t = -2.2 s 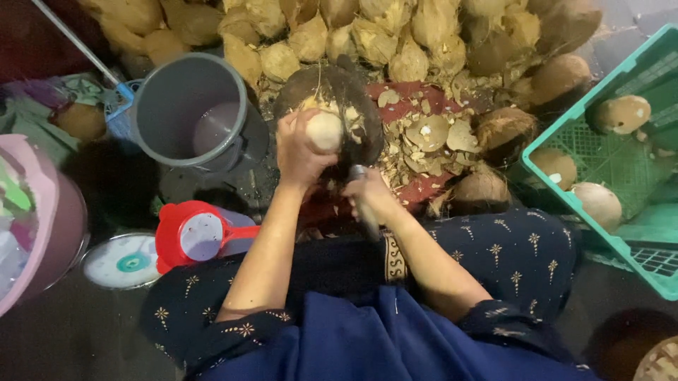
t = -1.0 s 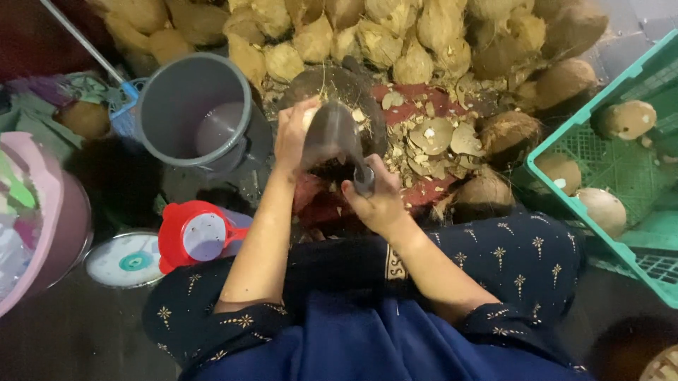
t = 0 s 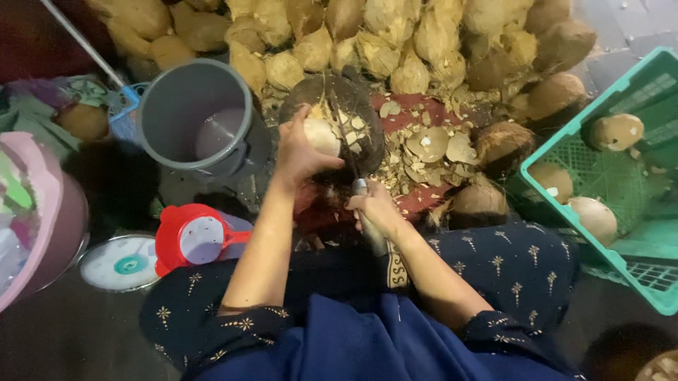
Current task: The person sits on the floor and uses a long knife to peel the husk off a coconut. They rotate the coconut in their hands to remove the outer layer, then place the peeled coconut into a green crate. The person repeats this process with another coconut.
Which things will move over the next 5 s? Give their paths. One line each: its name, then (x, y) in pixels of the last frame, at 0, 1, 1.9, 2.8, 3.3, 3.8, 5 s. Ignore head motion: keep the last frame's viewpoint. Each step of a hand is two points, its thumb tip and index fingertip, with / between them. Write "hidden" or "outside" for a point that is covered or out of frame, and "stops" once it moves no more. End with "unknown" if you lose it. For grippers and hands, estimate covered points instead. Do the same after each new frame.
partly husked coconut: (319, 134) (320, 135) (315, 136) (319, 129) (321, 135) (321, 130) (330, 127)
long curved knife: (351, 161) (353, 134) (352, 146) (343, 146) (398, 128) (386, 126) (360, 142)
left hand: (345, 169)/(310, 109) (327, 164)/(312, 113) (332, 165)/(307, 117) (339, 158)/(305, 112) (339, 157)/(310, 117) (341, 153)/(309, 112) (345, 160)/(332, 108)
right hand: (348, 206)/(352, 199) (346, 191)/(351, 182) (360, 186)/(351, 184) (337, 198)/(340, 194) (350, 193)/(362, 186) (339, 198)/(353, 192) (354, 182)/(356, 174)

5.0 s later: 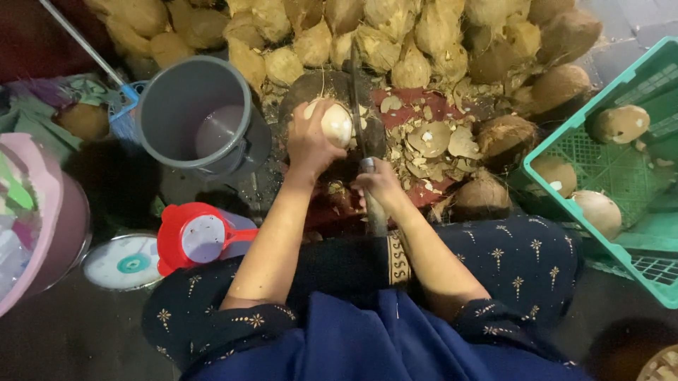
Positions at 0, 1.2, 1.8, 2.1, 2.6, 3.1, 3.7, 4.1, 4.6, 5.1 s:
partly husked coconut: (331, 123) (325, 121) (329, 128) (332, 129) (326, 132) (326, 134) (326, 133) (317, 132) (327, 129) (327, 126)
long curved knife: (360, 138) (373, 124) (353, 136) (357, 158) (351, 149) (350, 154) (352, 150) (356, 127) (364, 116) (355, 113)
left hand: (345, 156)/(331, 103) (340, 151)/(326, 100) (347, 156)/(318, 102) (350, 157)/(329, 109) (348, 160)/(317, 108) (340, 157)/(313, 110) (340, 164)/(313, 111) (323, 162)/(309, 104) (340, 154)/(318, 98) (340, 154)/(320, 101)
right hand: (355, 178)/(357, 170) (355, 181)/(365, 171) (351, 193)/(353, 176) (351, 193)/(353, 183) (346, 197)/(348, 182) (347, 199)/(350, 192) (344, 194)/(353, 188) (349, 194)/(356, 182) (351, 201)/(359, 185) (336, 198)/(348, 183)

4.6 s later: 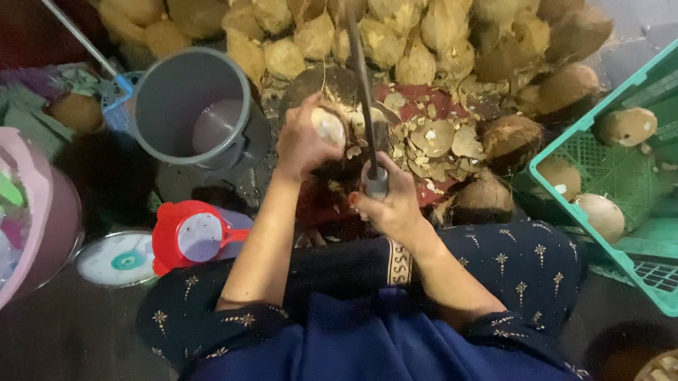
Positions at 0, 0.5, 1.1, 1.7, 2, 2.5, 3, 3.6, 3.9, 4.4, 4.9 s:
long curved knife: (368, 116) (358, 113) (356, 131) (356, 132) (347, 149) (354, 149) (358, 159) (359, 137) (386, 119) (380, 119) (368, 151)
left hand: (341, 153)/(320, 95) (341, 154)/(321, 98) (342, 154)/(319, 98) (340, 159)/(316, 102) (337, 158)/(314, 102) (337, 162)/(314, 106) (352, 150)/(312, 100) (339, 148)/(329, 106) (348, 151)/(334, 104) stops
right hand: (352, 204)/(360, 187) (337, 201)/(350, 186) (332, 192)/(343, 185) (339, 190)/(353, 182) (342, 200)/(347, 190) (348, 190)/(354, 185) (348, 196)/(353, 191) (353, 178)/(360, 176) (350, 179)/(366, 178) (356, 176)/(369, 169) (348, 179)/(361, 177)

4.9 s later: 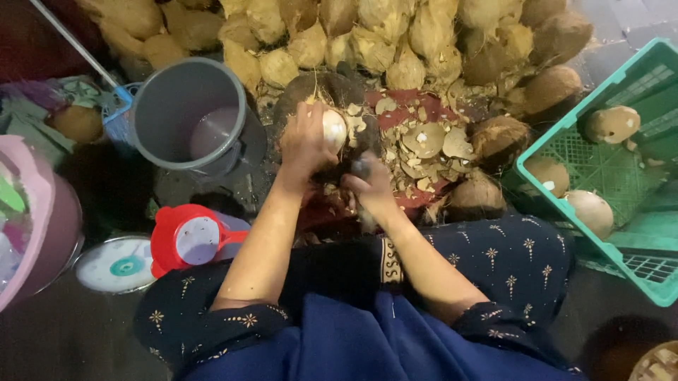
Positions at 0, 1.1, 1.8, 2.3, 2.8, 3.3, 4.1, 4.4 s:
partly husked coconut: (329, 128) (317, 129) (324, 123) (317, 125) (314, 126) stops
long curved knife: (358, 148) (343, 149) (355, 137) (354, 149) (346, 151) (343, 141) (340, 133) (343, 139)
left hand: (331, 153)/(325, 110) (330, 159)/(306, 111) (334, 157)/(325, 107) (331, 156)/(311, 104) (329, 155)/(306, 104) stops
right hand: (339, 176)/(352, 173) (337, 187)/(341, 185) (339, 177)/(344, 180) (339, 182)/(343, 183) (340, 189)/(344, 177) (342, 197)/(347, 176) (332, 182)/(343, 172) (343, 195)/(345, 178)

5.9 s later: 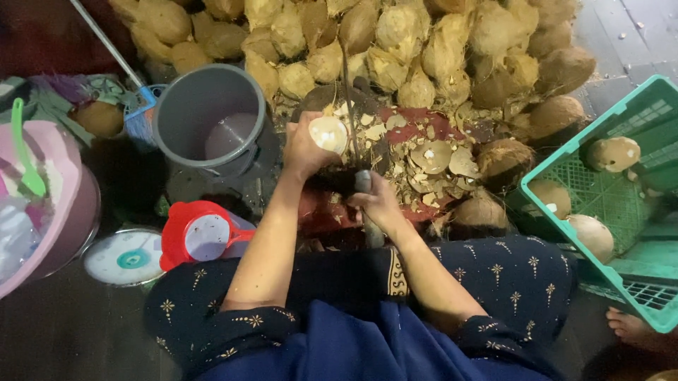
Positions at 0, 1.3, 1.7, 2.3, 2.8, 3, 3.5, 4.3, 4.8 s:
long curved knife: (354, 146) (346, 121) (348, 127) (351, 129) (359, 142) (343, 113) (347, 138) (357, 131) (344, 146)
left hand: (344, 161)/(320, 117) (346, 164)/(320, 116) (357, 166)/(335, 112) (312, 289)/(328, 262) (336, 161)/(316, 113) (334, 163)/(318, 115) (336, 162)/(319, 116) (334, 163)/(310, 115) (344, 160)/(302, 116)
right hand: (350, 202)/(354, 183) (340, 184)/(352, 159) (346, 166)/(358, 163) (360, 159)/(367, 157) (343, 194)/(354, 167) (348, 183)/(362, 158) (344, 202)/(351, 184) (345, 178)/(356, 161) (335, 202)/(342, 186)

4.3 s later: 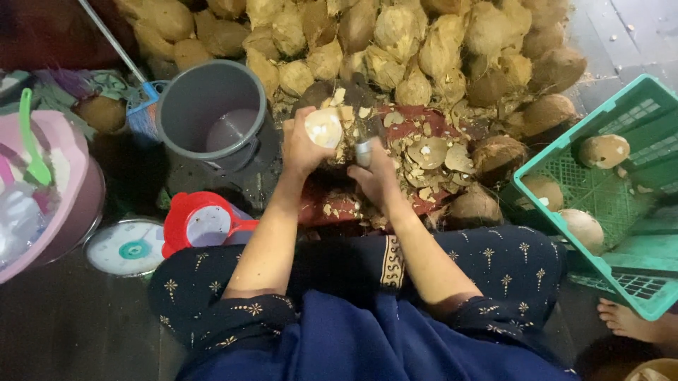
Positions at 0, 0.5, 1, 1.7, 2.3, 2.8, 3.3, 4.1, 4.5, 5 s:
long curved knife: (358, 125) (345, 140) (338, 138) (359, 112) (355, 118) (358, 121) (348, 111) (348, 155) (346, 130) (336, 135)
left hand: (336, 156)/(312, 110) (345, 153)/(305, 111) (339, 159)/(308, 117) (340, 162)/(304, 114) (340, 164)/(301, 116) (340, 159)/(300, 116) (334, 167)/(308, 114) (334, 173)/(317, 117) (326, 167)/(307, 116) (330, 166)/(305, 117)
right hand: (345, 170)/(357, 154) (336, 194)/(343, 179) (339, 189)/(340, 175) (341, 174)/(353, 159) (335, 173)/(347, 165) (342, 172)/(350, 163) (337, 172)/(347, 158) (344, 200)/(348, 190) (339, 188)/(346, 175) (330, 186)/(335, 177)

